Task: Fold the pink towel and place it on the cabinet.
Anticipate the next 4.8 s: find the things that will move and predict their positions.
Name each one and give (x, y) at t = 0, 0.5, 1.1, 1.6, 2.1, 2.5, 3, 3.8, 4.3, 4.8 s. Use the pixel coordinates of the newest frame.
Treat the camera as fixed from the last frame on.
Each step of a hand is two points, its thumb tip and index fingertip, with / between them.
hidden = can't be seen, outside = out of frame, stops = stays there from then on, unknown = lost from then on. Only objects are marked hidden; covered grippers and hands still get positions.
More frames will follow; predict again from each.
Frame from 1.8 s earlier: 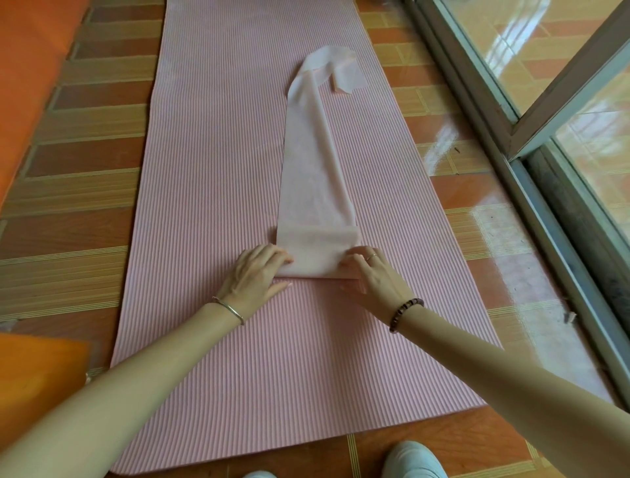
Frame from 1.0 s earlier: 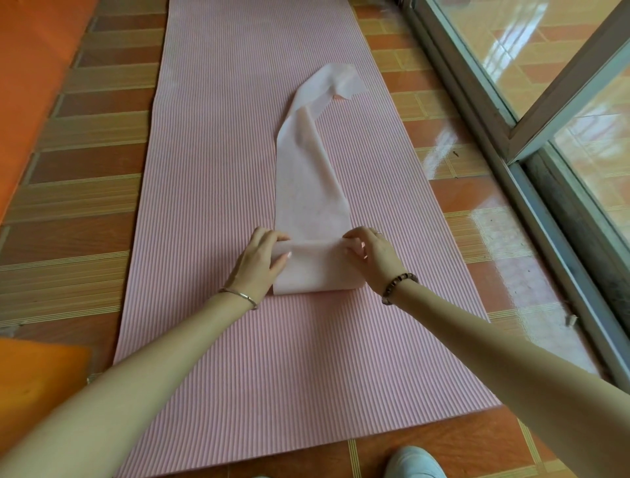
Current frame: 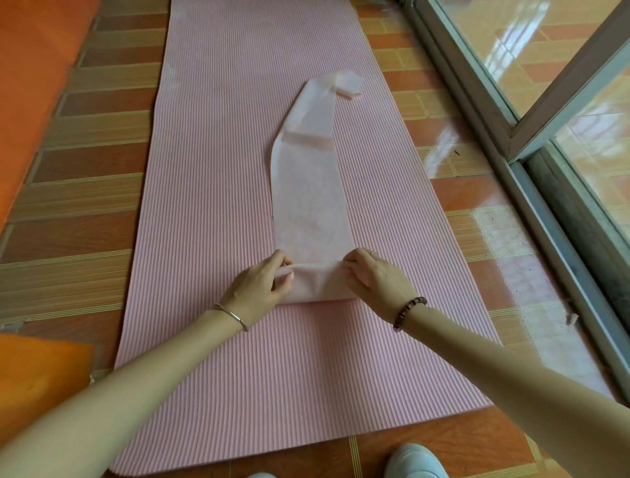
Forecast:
pale pink towel: (311, 202) (311, 195) (311, 193) (310, 199) (309, 195) (313, 210) (319, 159) (314, 188) (314, 217) (313, 200)
left hand: (292, 276)/(287, 269) (291, 277)/(289, 258) (293, 276)/(288, 271) (285, 260)/(285, 239) (290, 276)/(290, 271) (294, 304)/(294, 288) (286, 183)/(285, 172) (296, 247)/(294, 240) (294, 319)/(294, 310) (289, 252)/(285, 238)
right hand: (348, 270)/(346, 264) (350, 266)/(350, 248) (345, 271)/(348, 269) (348, 248)/(348, 231) (341, 270)/(340, 268) (343, 307)/(339, 286) (352, 157)/(354, 157) (343, 235)/(343, 226) (344, 306)/(342, 299) (347, 244)/(344, 225)

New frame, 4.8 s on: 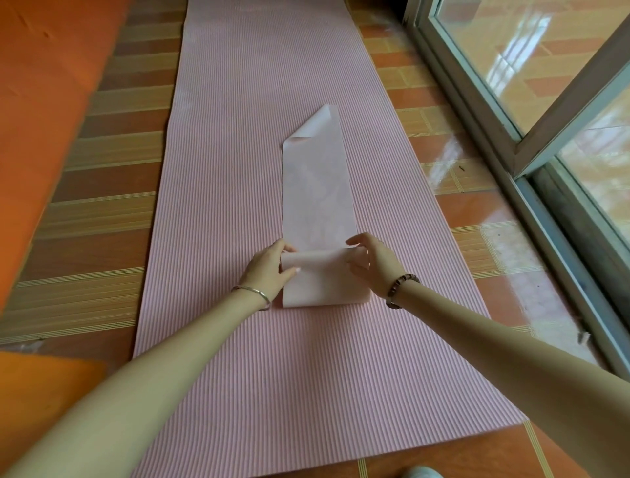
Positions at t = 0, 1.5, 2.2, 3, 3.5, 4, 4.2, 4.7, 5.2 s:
pale pink towel: (320, 219) (318, 210) (317, 205) (325, 230) (325, 225) (322, 247) (323, 242) (322, 241) (322, 235)
left hand: (296, 270)/(293, 256) (290, 251)/(290, 240) (291, 280)/(294, 267) (295, 257)/(287, 235) (295, 295)/(295, 276) (298, 304)/(296, 295) (297, 270)/(295, 262) (298, 279)/(293, 259) (298, 286)/(293, 280)
right hand: (354, 262)/(350, 243) (356, 243)/(355, 235) (353, 274)/(348, 265) (361, 250)/(358, 243) (350, 295)/(349, 275) (354, 296)/(356, 288) (352, 264)/(353, 258) (352, 266)/(350, 244) (353, 285)/(355, 278)

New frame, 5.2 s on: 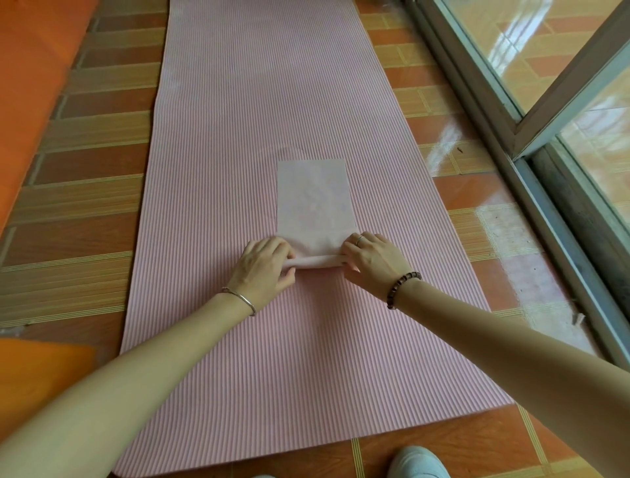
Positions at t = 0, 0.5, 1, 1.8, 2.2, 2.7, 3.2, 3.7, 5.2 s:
pale pink towel: (316, 217) (318, 237) (318, 237) (320, 254) (319, 247) (315, 242) (311, 234) (302, 227) hidden
left hand: (292, 269)/(286, 263) (288, 249)/(284, 242) (295, 274)/(290, 253) (297, 273)/(291, 264) (290, 238)/(290, 225) (282, 245)/(287, 231) (271, 240)/(278, 227) (284, 208)/(279, 208) unknown
right hand: (348, 268)/(350, 261) (344, 240)/(344, 233) (346, 266)/(346, 248) (352, 268)/(350, 258) (350, 233)/(346, 219) (326, 287)/(323, 258) (325, 232)/(325, 229) (309, 202)/(306, 201) unknown

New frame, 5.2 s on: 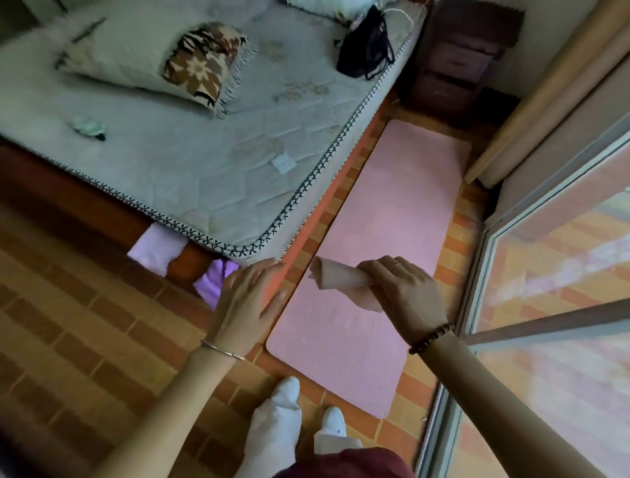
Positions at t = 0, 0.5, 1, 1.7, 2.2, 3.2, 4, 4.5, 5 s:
pale pink towel: (346, 281) (118, 311) outside outside outside outside outside outside outside
left hand: (280, 291)/(280, 266) (41, 358)/(38, 335) outside outside outside outside outside outside outside
right hand: (374, 275)/(364, 265) (163, 288)/(143, 283) outside outside outside outside outside outside outside

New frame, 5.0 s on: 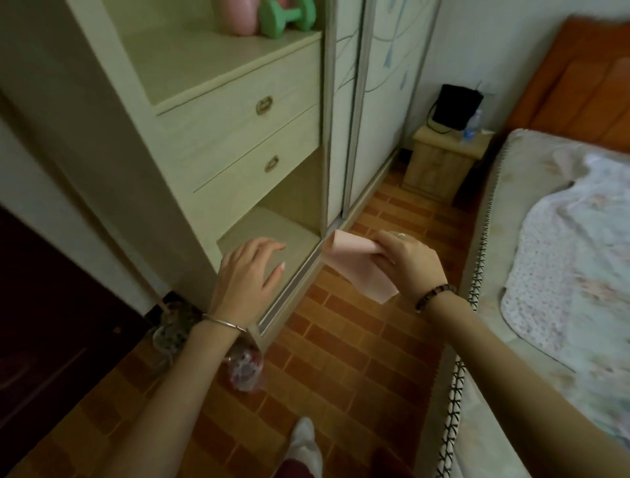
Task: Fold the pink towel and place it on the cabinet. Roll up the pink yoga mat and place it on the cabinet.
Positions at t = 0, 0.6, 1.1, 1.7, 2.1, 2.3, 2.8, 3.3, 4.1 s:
pale pink towel: (358, 262) (390, 145) (345, 52) outside (250, 20) (253, 25) (269, 13) (280, 12) hidden
left hand: (281, 264)/(281, 250) (331, 132)/(332, 124) (307, 52)/(304, 46) (238, 11)/(232, 6) (231, 20)/(224, 17) (232, 25)/(226, 21) (240, 35)/(232, 31) (239, 116)/(226, 114) (249, 407)/(217, 442)
right hand: (372, 252)/(372, 247) (401, 138)/(401, 136) (351, 44)/(350, 44) outside (255, 24)/(250, 21) (260, 39)/(256, 36) (272, 26)/(262, 25) (265, 74)/(244, 74) (222, 288)/(179, 298)

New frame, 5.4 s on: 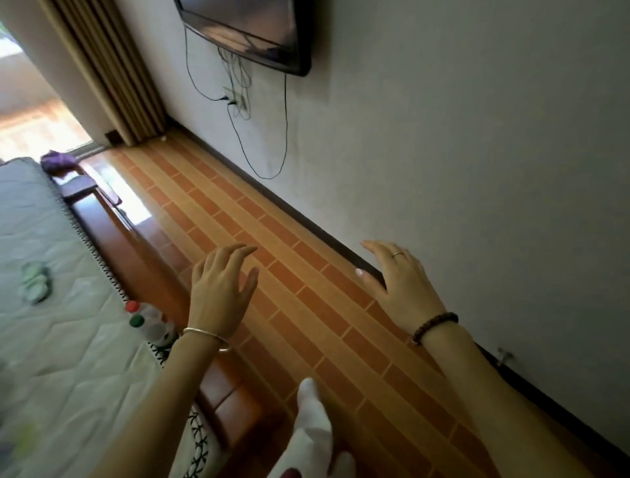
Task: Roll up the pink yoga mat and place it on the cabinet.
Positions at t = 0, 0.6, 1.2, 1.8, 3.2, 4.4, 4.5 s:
left hand: (254, 272)/(251, 249) (185, 183)/(180, 172) (127, 135)/(119, 130) (99, 93)/(92, 93) (16, 36)/(10, 37) outside outside
right hand: (358, 266)/(362, 239) (248, 156)/(247, 141) (182, 115)/(175, 103) (151, 75)/(146, 69) (55, 21)/(51, 18) outside outside

